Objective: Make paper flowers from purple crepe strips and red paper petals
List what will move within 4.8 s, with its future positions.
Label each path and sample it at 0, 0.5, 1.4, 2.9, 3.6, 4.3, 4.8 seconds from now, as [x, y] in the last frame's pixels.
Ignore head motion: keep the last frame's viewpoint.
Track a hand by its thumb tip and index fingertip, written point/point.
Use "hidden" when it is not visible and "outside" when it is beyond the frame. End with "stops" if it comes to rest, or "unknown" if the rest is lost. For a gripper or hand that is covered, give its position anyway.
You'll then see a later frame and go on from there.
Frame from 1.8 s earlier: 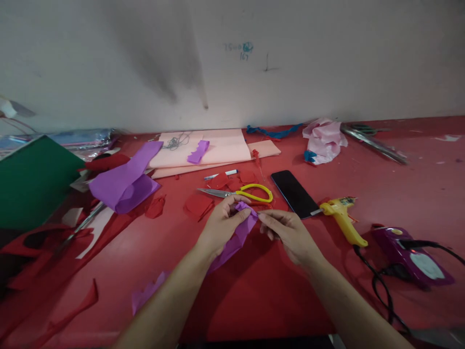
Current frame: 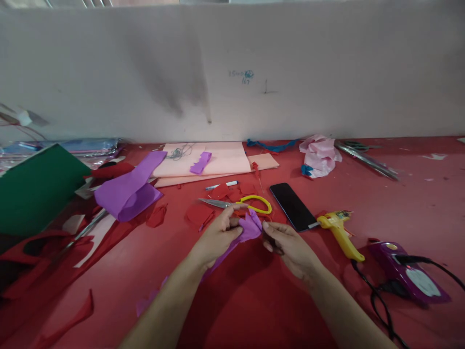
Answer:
long scalloped purple crepe strip: [243, 233] [244, 224] [207, 255] [206, 211] [204, 207] [219, 213] [225, 215]
left hand: [249, 229]/[250, 206] [253, 226]/[251, 221] [245, 259]/[256, 280] [225, 218]/[227, 209] [228, 217]/[227, 212] [233, 220]/[233, 195] [233, 218]/[235, 215]
right hand: [262, 221]/[268, 238] [259, 225]/[256, 225] [265, 238]/[267, 234] [243, 213]/[240, 212] [240, 218]/[241, 216] [237, 221]/[235, 215] [233, 221]/[232, 217]

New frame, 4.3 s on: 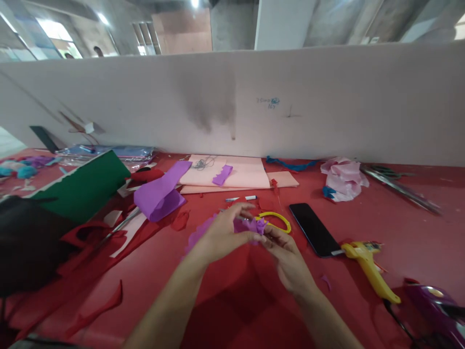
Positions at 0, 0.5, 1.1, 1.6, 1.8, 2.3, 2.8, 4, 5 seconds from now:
long scalloped purple crepe strip: [243, 226] [248, 229] [249, 233] [248, 241] [249, 242] [247, 240] [251, 232] [245, 238] [242, 243]
left hand: [257, 234]/[257, 210] [256, 232]/[257, 229] [248, 226]/[253, 218] [252, 226]/[251, 232] [252, 227]/[251, 232] [250, 226]/[251, 230] [259, 230]/[256, 231] [256, 229]/[258, 233] [251, 228]/[250, 236]
right hand: [260, 236]/[258, 230] [256, 236]/[254, 231] [256, 234]/[255, 232] [256, 237]/[257, 235] [257, 236]/[258, 232] [260, 236]/[258, 231] [262, 238]/[258, 233] [253, 238]/[250, 239] [251, 243]/[250, 248]

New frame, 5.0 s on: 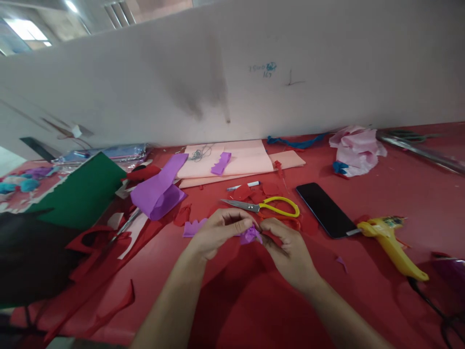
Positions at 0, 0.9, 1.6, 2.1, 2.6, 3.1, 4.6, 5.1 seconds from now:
long scalloped purple crepe strip: [247, 236] [251, 227] [252, 227] [252, 222] [244, 220] [246, 228] [254, 224] [252, 223]
left hand: [255, 219]/[255, 227] [252, 220]/[256, 219] [246, 216]/[254, 215] [254, 221]/[251, 232] [262, 238]/[257, 259] [263, 237]/[261, 227] [265, 231]/[263, 227] [260, 227]/[260, 228]
right hand: [257, 233]/[256, 240] [264, 228]/[261, 228] [265, 228]/[263, 227] [268, 225]/[265, 226] [268, 225]/[266, 225] [265, 232]/[258, 234] [267, 231]/[264, 229] [263, 232]/[261, 225]

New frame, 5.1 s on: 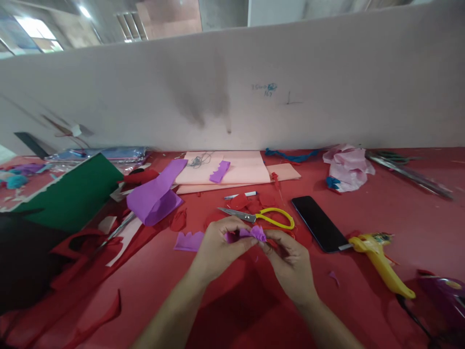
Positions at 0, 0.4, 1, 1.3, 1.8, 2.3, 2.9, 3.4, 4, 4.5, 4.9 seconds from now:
right hand: [259, 243]/[258, 236] [257, 242]/[255, 237] [258, 243]/[256, 235] [259, 242]/[256, 237] [257, 242]/[255, 237] [258, 240]/[255, 233] [259, 240]/[255, 232] [254, 238]/[247, 232] [255, 239]/[253, 237] [258, 238]/[255, 235] [261, 244]/[255, 228]

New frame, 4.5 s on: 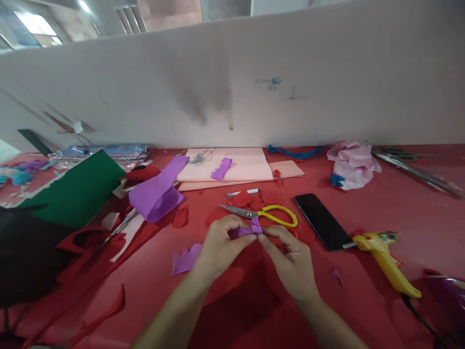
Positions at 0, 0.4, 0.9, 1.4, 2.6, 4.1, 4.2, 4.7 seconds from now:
long scalloped purple crepe strip: [247, 231] [248, 228] [244, 224] [244, 228] [248, 233] [248, 228] [246, 227] [250, 246]
left hand: [256, 235]/[257, 232] [261, 232]/[261, 229] [255, 229]/[255, 226] [258, 233]/[258, 226] [254, 232]/[247, 248] [264, 234]/[261, 233] [262, 231]/[259, 229] [258, 223]/[259, 240]
right hand: [260, 236]/[258, 232] [264, 241]/[258, 226] [259, 236]/[256, 228] [258, 237]/[256, 229] [267, 231]/[266, 233] [270, 230]/[268, 223] [263, 233]/[259, 221] [263, 230]/[258, 226]

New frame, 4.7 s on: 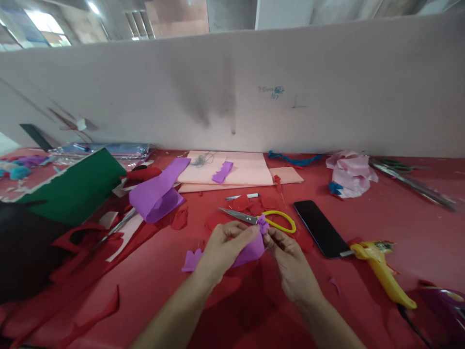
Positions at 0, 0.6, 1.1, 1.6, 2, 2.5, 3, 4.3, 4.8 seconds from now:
long scalloped purple crepe strip: [249, 250] [248, 242] [251, 236] [247, 248] [238, 261] [249, 232] [252, 237] [251, 232] [255, 236]
left hand: [258, 228]/[259, 244] [248, 226]/[253, 229] [262, 239]/[261, 232] [257, 234]/[261, 231] [258, 238]/[256, 229] [251, 240]/[251, 249] [249, 242]/[255, 252] [259, 232]/[259, 246] [261, 235]/[266, 244]

